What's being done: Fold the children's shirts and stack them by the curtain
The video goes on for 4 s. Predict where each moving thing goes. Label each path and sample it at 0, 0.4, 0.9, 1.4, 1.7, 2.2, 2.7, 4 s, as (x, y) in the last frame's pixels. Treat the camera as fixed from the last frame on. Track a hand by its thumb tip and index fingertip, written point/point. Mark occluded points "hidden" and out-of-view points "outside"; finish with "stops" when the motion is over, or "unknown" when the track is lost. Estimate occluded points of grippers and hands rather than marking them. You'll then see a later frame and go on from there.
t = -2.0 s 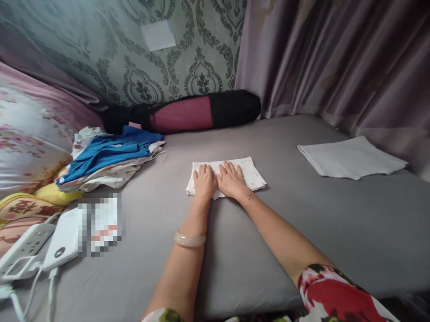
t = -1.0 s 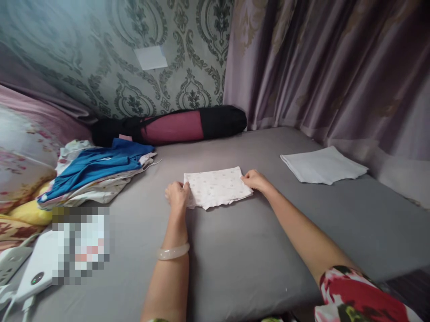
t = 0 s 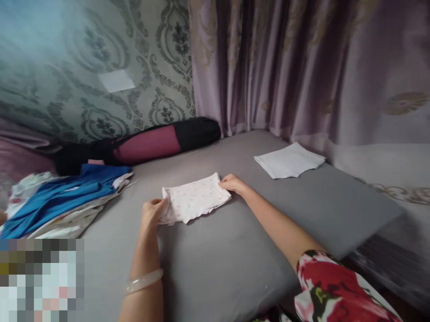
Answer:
folded white patterned shirt: (195, 199) (205, 193) (252, 172) (286, 157) (291, 154) (291, 156) stops
left hand: (168, 200)/(167, 203) (183, 185)/(179, 188) (229, 169)/(226, 172) (262, 159)/(261, 161) (270, 159)/(269, 163) (271, 163)/(271, 167) (268, 164)/(270, 168) (274, 170)/(272, 169)
right hand: (220, 186)/(219, 188) (228, 182)/(226, 181) (269, 163)/(266, 162) (298, 149)/(299, 149) (304, 144)/(307, 141) (308, 148)/(309, 143) (306, 152)/(307, 146) (298, 154)/(304, 154)

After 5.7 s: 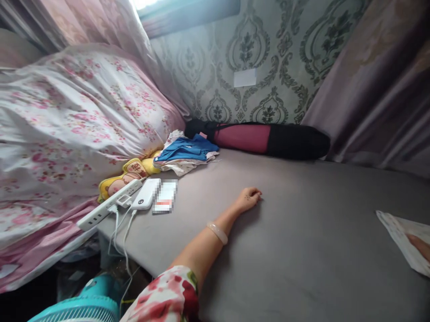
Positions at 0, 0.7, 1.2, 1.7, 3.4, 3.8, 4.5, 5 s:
blue Pepsi T-shirt: (188, 148) (188, 148) (188, 148) (188, 148) hidden (235, 159) (271, 196) (273, 198)
left hand: (258, 195)/(263, 196) (257, 191)/(261, 191) (217, 169)/(220, 168) (173, 151)/(176, 148) unknown

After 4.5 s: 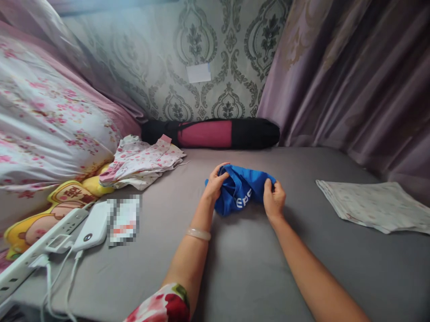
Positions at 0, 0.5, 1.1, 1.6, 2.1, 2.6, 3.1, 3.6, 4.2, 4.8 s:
blue Pepsi T-shirt: (241, 189) (243, 189) (242, 193) (245, 191) (256, 189) (254, 190) (252, 191) (249, 195) (255, 160) (254, 151)
left hand: (233, 171)/(229, 163) (234, 170)/(235, 170) (250, 175)/(251, 180) (250, 175)/(247, 177) (254, 197)/(246, 195) (242, 190)/(244, 186) (227, 175)/(225, 176) (204, 159)/(202, 161) (181, 86)/(183, 88) (209, 98)/(210, 97)
right hand: (268, 180)/(266, 187) (275, 182)/(275, 178) (257, 177)/(250, 176) (261, 176)/(264, 181) (281, 172)/(284, 178) (280, 173)/(282, 179) (278, 176)/(277, 178) (301, 164)/(288, 161) (346, 94)/(334, 87) (325, 92)/(317, 95)

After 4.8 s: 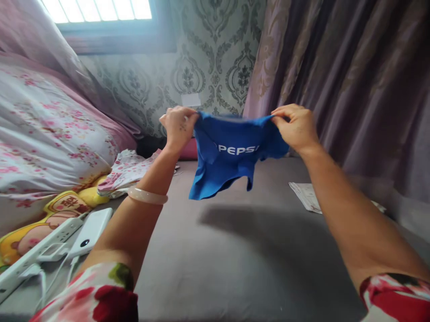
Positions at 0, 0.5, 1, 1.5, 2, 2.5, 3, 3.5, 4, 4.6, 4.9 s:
blue Pepsi T-shirt: (232, 154) (234, 146) (234, 167) (231, 158) (226, 170) (226, 194) (227, 202) (228, 206) stops
right hand: (271, 118)/(268, 120) (271, 114)/(269, 115) (265, 120)/(264, 123) (280, 119)/(273, 114) (329, 104)/(303, 99) (256, 149)/(255, 152) (249, 170)/(249, 171) (242, 171)/(242, 173) (257, 171)/(253, 180) (252, 184)/(254, 187) (257, 178)/(258, 181)

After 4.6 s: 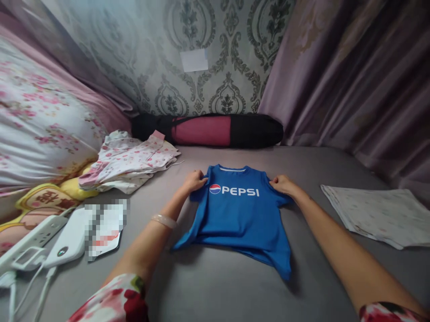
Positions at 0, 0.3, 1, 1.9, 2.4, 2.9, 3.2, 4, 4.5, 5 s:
blue Pepsi T-shirt: (237, 209) (236, 209) (233, 208) (234, 214) (234, 226) (234, 226) (234, 225) (232, 220) stops
left hand: (206, 179)/(204, 179) (198, 173)/(197, 175) (182, 180)/(175, 180) (187, 244)/(187, 241) (179, 245)/(176, 242) (184, 265)/(177, 258) (183, 242)/(177, 239) (183, 232)/(187, 223) (251, 242)/(241, 220) (257, 248)/(244, 222)
right hand: (269, 183)/(272, 187) (277, 175)/(277, 179) (300, 185)/(302, 182) (280, 258)/(275, 238) (296, 266)/(289, 246) (294, 287)/(288, 268) (303, 285)/(291, 272) (268, 232)/(271, 213) (241, 211)/(242, 198) (242, 177)/(245, 170)

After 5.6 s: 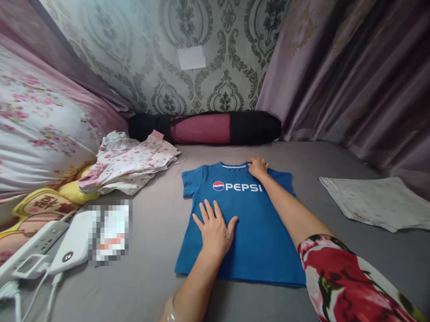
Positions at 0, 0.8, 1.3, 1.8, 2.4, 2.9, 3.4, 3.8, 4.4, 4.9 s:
left hand: (234, 217)/(214, 202) (225, 209)/(205, 197) (225, 209)/(207, 197) (221, 207)/(205, 196) (243, 225)/(230, 204) (279, 279)/(266, 231) (292, 240)/(291, 237) (287, 195)/(288, 193) (301, 194)/(287, 184) (285, 185)/(288, 184)
right hand: (251, 163)/(249, 163) (222, 161)/(219, 161) (199, 170)/(197, 169) (207, 180)/(206, 169) (254, 220)/(250, 200) (276, 263)/(264, 226) (299, 221)/(291, 217) (297, 224)/(294, 232) (292, 233)/(303, 247) (292, 246)/(295, 247)

